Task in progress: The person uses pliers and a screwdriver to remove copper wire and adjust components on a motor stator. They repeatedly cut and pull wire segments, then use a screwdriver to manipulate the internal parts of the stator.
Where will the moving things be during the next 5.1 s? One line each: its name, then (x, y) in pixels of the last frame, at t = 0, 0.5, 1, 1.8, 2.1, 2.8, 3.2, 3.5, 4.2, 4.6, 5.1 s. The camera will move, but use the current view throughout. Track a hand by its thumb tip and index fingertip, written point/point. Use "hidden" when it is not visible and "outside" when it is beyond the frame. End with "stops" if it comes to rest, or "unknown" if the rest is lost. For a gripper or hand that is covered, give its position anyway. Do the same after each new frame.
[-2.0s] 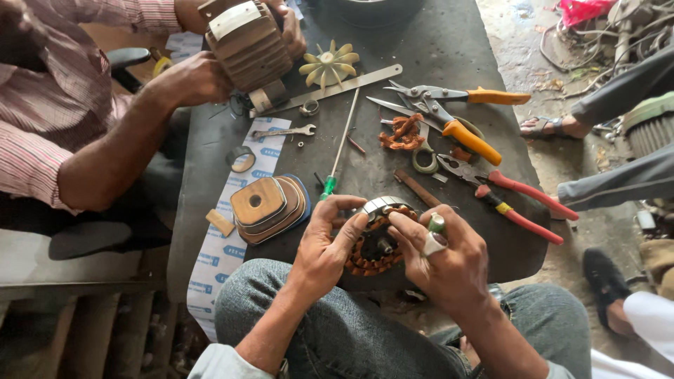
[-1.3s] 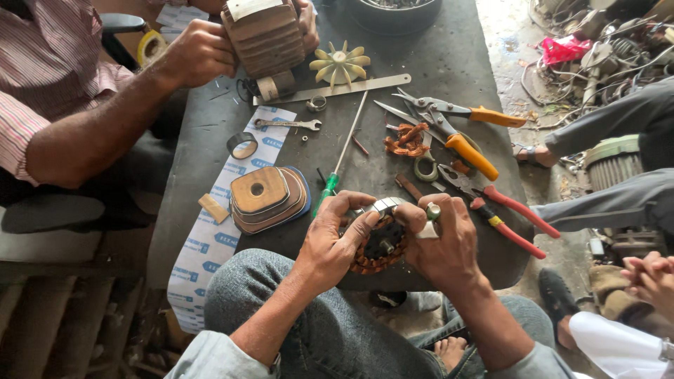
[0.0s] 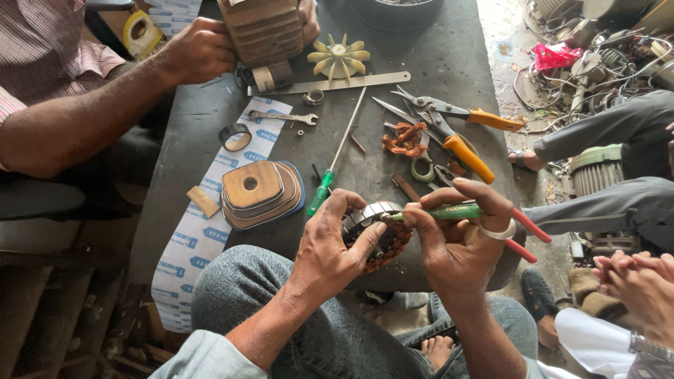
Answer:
motor stator with copper windings: (377, 236) (376, 238) (377, 234) (372, 233) (375, 235) (378, 241) (389, 235) (386, 226) (413, 241) (415, 243) (420, 243)
small green screwdriver: (442, 213) (441, 208) (454, 232) (431, 215) (432, 222) (414, 176) (406, 156) stops
red-handled pliers: (493, 216) (493, 216) (493, 216) (493, 216) (493, 216) (493, 216) (490, 210) (483, 251) (435, 324) stops
left hand: (380, 226)/(361, 206) (387, 235)/(363, 211) (374, 239)/(360, 204) (366, 235)/(358, 204) (369, 237)/(358, 205) (373, 240)/(370, 200) (383, 244)/(382, 212) (380, 239)/(374, 211) (411, 261)/(414, 238) (411, 260)/(415, 241) (426, 260)/(425, 242)
right hand: (412, 213)/(461, 183) (436, 196)/(460, 176) (429, 222)/(431, 207) (391, 226)/(389, 225) (391, 231)/(388, 229) (446, 254)/(448, 242) (476, 222)/(491, 204) (482, 282)/(484, 261) (428, 368)/(416, 320) (426, 378)/(416, 325) (419, 364)/(423, 326)

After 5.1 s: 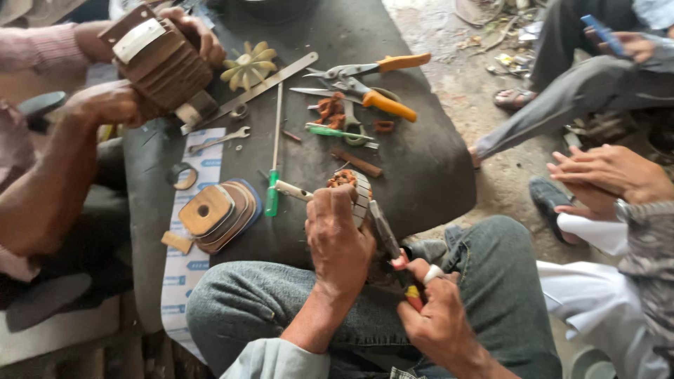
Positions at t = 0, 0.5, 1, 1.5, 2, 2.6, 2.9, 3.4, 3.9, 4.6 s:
motor stator with copper windings: (353, 196) (334, 185) (309, 198) (299, 184) (304, 184) (303, 187) (303, 187) (306, 192) (302, 194) (308, 194)
red-handled pliers: (401, 262) (424, 264) (433, 158) (411, 135) stops
left hand: (368, 209)/(352, 193) (343, 199)/(324, 180) (308, 199)/(284, 180) (301, 192)/(277, 167) (308, 201)/(295, 177) (298, 199)/(293, 175) (300, 201)/(292, 177) (317, 202)/(294, 179) (317, 204)/(294, 178) (315, 205)/(300, 185)
right hand: (407, 301)/(398, 267) (420, 297)/(420, 265) (432, 190)/(436, 169) (325, 192)/(311, 184) (322, 188)/(310, 182) (318, 170)/(312, 168) (314, 169)/(312, 167) (320, 174)/(316, 171) (329, 194)/(321, 190) (331, 178)/(326, 175)

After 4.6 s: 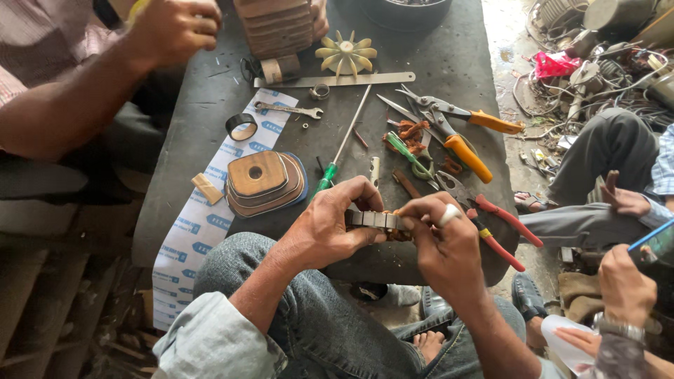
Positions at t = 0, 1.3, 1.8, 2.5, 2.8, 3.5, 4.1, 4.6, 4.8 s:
left hand: (381, 237)/(374, 210) (384, 250)/(380, 221) (384, 252)/(380, 225) (385, 252)/(382, 225) (384, 252)/(381, 226) (382, 245)/(378, 212) stops
right hand: (409, 219)/(406, 215) (416, 234)/(409, 223) (419, 229)/(408, 221) (413, 236)/(410, 224) (413, 236)/(404, 221) (398, 220)/(392, 219) (399, 222)/(386, 217) stops

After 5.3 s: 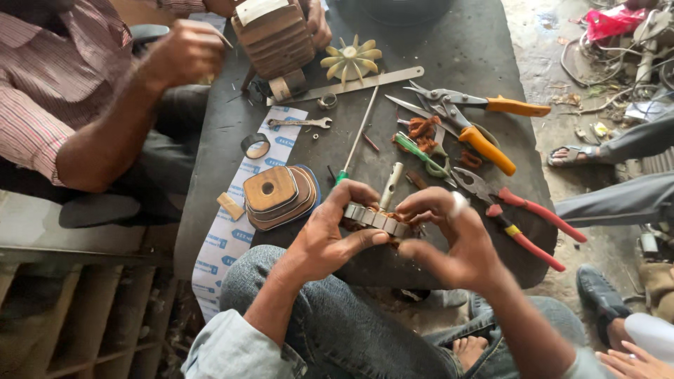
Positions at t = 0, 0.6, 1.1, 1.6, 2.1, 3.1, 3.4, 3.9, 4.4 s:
motor stator with copper windings: (377, 221) (382, 213) (384, 216) (391, 238) (404, 216) (408, 215) (409, 213) (416, 215) (418, 216)
small green screwdriver: (418, 153) (418, 153) (418, 153) (418, 153) (418, 153) (445, 133) (487, 204) (468, 244) (438, 229)
left hand: (384, 238)/(375, 200) (388, 224)/(393, 184) (394, 234)/(390, 195) (392, 228)/(377, 193) (388, 217)/(380, 197) (392, 205)/(387, 189) (395, 207)/(391, 190) (399, 211)/(401, 195) (393, 208)/(395, 191)
right hand: (400, 249)/(404, 206) (412, 208)/(408, 201) (408, 217)/(407, 205) (407, 231)/(410, 209) (426, 189)/(407, 179) (441, 150)/(432, 121) (468, 208)/(478, 196) (455, 251)/(464, 241) (434, 235)/(436, 211)

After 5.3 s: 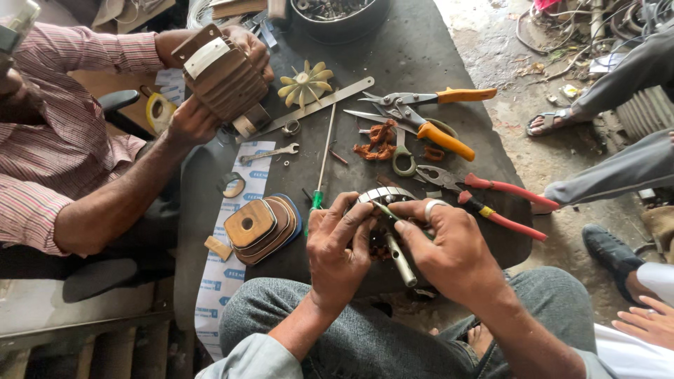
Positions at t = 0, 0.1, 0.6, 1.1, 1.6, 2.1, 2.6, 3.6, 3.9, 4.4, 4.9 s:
motor stator with copper windings: (384, 221) (386, 220) (390, 232) (388, 233) (389, 235) (389, 232) (384, 230) (383, 232) (381, 230) (383, 231) (389, 229)
small green screwdriver: (392, 215) (394, 222) (417, 251) (396, 228) (425, 239) (437, 223) (412, 214) (405, 238) (398, 244) (395, 251) (389, 258)
left hand: (370, 220)/(368, 202) (374, 222)/(371, 205) (375, 231)/(376, 216) (376, 231)/(367, 216) (369, 234)/(379, 215) (378, 233)/(358, 222) (382, 237)/(359, 221) (386, 239)/(360, 223) (383, 241)/(359, 224) (377, 245)/(357, 221) (380, 238)/(374, 220)
right hand: (401, 227)/(391, 212) (391, 229)/(386, 208) (418, 253)/(413, 228) (421, 248)/(408, 222) (422, 245)/(410, 224) (403, 235)/(405, 226) (394, 221)/(396, 221) (398, 229)/(403, 222) (398, 230)/(398, 220) (394, 232)/(394, 218) (396, 236)/(387, 221)

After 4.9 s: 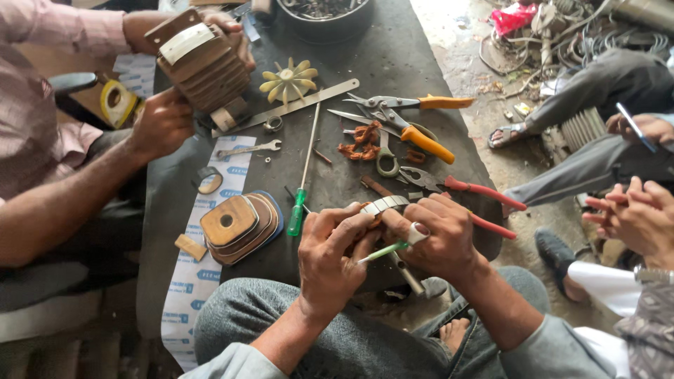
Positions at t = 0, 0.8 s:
small green screwdriver: (386, 251) (403, 215)
right hand: (389, 230)/(383, 215) (389, 219)/(393, 205)

